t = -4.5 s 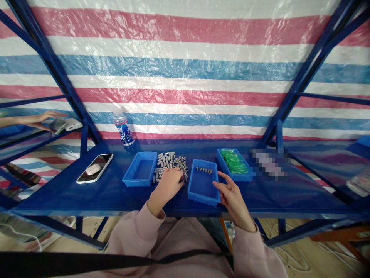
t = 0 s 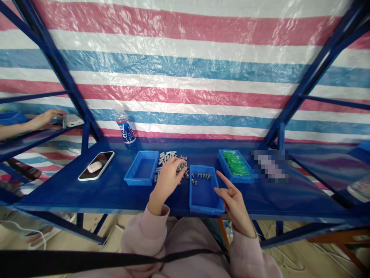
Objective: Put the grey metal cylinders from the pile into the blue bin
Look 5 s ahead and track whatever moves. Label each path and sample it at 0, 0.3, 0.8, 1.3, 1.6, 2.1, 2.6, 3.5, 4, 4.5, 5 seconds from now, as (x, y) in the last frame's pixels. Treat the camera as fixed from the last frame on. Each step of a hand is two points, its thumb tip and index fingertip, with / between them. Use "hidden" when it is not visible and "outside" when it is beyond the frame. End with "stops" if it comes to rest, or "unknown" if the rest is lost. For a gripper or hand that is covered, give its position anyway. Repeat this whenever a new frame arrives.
grey metal cylinder: hidden hidden hidden hidden hidden (184, 181) (184, 183) (207, 179) hidden hidden hidden
left hand: (186, 168)/(188, 164) (174, 180)/(176, 177) (180, 182)/(183, 183) (183, 185)/(185, 188) (184, 185)/(187, 188) (183, 187)/(186, 185) (184, 185)/(186, 188) (206, 182)/(210, 179) (203, 184)/(207, 181) (214, 194)/(206, 197) (212, 189)/(208, 186)
right hand: (215, 186)/(217, 172) (217, 184)/(216, 172) (224, 179)/(216, 174) (221, 180)/(222, 186) (222, 179)/(222, 182) (223, 179)/(221, 182) (221, 180)/(224, 188) stops

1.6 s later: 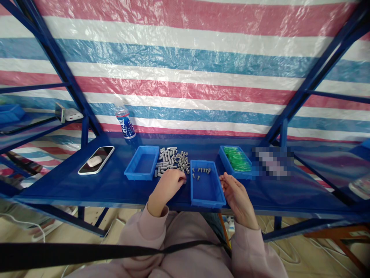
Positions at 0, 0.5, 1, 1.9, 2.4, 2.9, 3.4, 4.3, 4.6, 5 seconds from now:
grey metal cylinder: hidden (184, 177) (185, 178) (208, 175) hidden hidden hidden (210, 178) stops
left hand: (184, 180)/(187, 184) (183, 182)/(186, 181) (185, 180)/(186, 184) (207, 177)/(211, 174) (204, 180)/(208, 177) (215, 189)/(207, 192) (213, 184)/(209, 181) (180, 174)/(183, 173) stops
right hand: (224, 175)/(223, 178) (224, 174)/(223, 177) (222, 176)/(226, 183) (222, 176)/(226, 183) (223, 177)/(225, 182) (223, 177)/(225, 184) (223, 178)/(225, 184) (222, 178)/(227, 187) stops

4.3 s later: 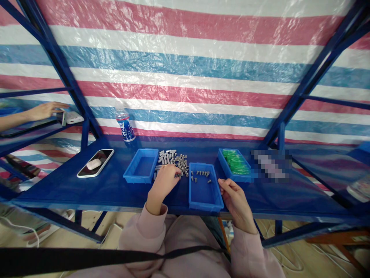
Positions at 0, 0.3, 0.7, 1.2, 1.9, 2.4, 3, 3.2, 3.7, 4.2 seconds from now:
left hand: (179, 177)/(182, 175) (179, 177)/(182, 176) (180, 175)/(182, 177) (199, 173)/(200, 176) (206, 181)/(208, 183) (205, 184)/(207, 186) (200, 174)/(203, 174) (207, 179)/(209, 181) (210, 183)/(211, 182) (207, 185)/(204, 182)

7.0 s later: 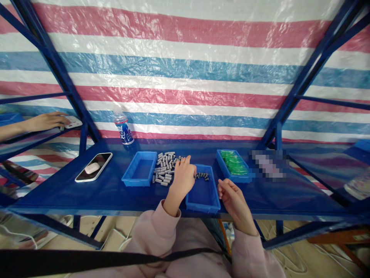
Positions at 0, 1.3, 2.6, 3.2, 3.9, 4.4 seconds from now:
left hand: (192, 176)/(195, 176) (191, 174)/(194, 171) (173, 173)/(176, 171) (183, 177)/(185, 179) (187, 167)/(188, 168) (201, 177)/(204, 180)

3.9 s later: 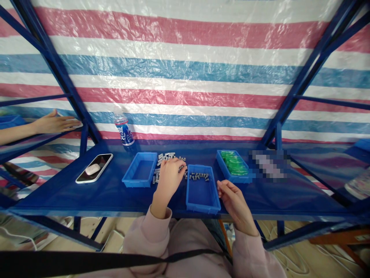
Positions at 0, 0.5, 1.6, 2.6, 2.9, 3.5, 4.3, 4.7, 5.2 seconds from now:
left hand: (187, 167)/(188, 169) (202, 178)/(204, 181) (204, 182)/(207, 181) (205, 185)/(203, 187) (203, 180)/(203, 181) (177, 173)/(180, 170) (182, 180)/(185, 178) (181, 175)/(184, 174) (204, 183)/(207, 181)

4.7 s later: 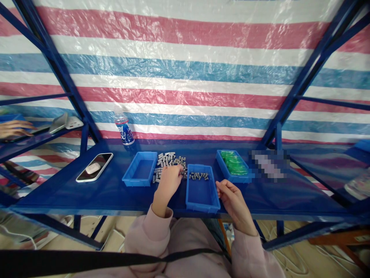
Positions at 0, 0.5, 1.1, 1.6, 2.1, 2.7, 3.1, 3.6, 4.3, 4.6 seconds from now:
left hand: (181, 174)/(184, 173) (204, 183)/(207, 181) (196, 177)/(200, 180) (194, 185)/(198, 182) (199, 186)/(203, 185) (196, 182)/(200, 184) (200, 184)/(201, 191) (202, 182)/(206, 184) (205, 180)/(203, 181) (205, 181)/(203, 183)

